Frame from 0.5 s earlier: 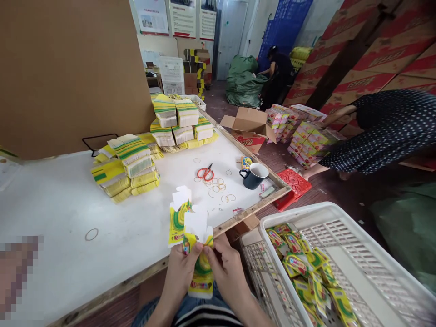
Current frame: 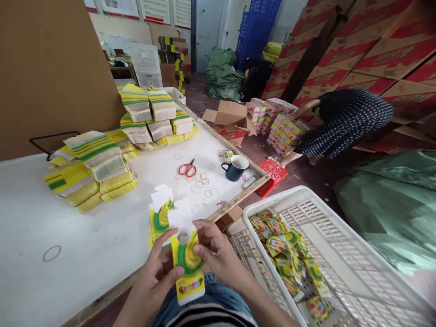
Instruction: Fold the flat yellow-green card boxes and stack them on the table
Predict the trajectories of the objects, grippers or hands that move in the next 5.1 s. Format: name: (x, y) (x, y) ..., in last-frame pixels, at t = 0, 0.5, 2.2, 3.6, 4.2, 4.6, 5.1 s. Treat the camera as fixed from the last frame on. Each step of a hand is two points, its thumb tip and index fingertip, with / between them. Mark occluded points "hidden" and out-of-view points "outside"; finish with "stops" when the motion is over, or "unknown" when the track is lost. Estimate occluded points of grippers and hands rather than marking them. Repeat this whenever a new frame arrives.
yellow-green card box: (187, 263) (200, 266) hidden hidden hidden hidden hidden
yellow-green card box: (161, 218) (161, 218) (162, 220) (155, 248) (152, 272) (150, 286) (155, 275)
left hand: (183, 261)/(173, 232) (198, 262)/(189, 231) (171, 242)/(164, 217) (142, 240)/(160, 225) (146, 246)/(168, 234) (161, 261)/(176, 257) (164, 270)/(171, 256)
right hand: (195, 248)/(192, 226) (206, 235)/(196, 234) (230, 225)/(232, 216) (166, 245)/(171, 240) (173, 251)/(159, 235) (164, 262)/(161, 267) (172, 264)/(168, 239)

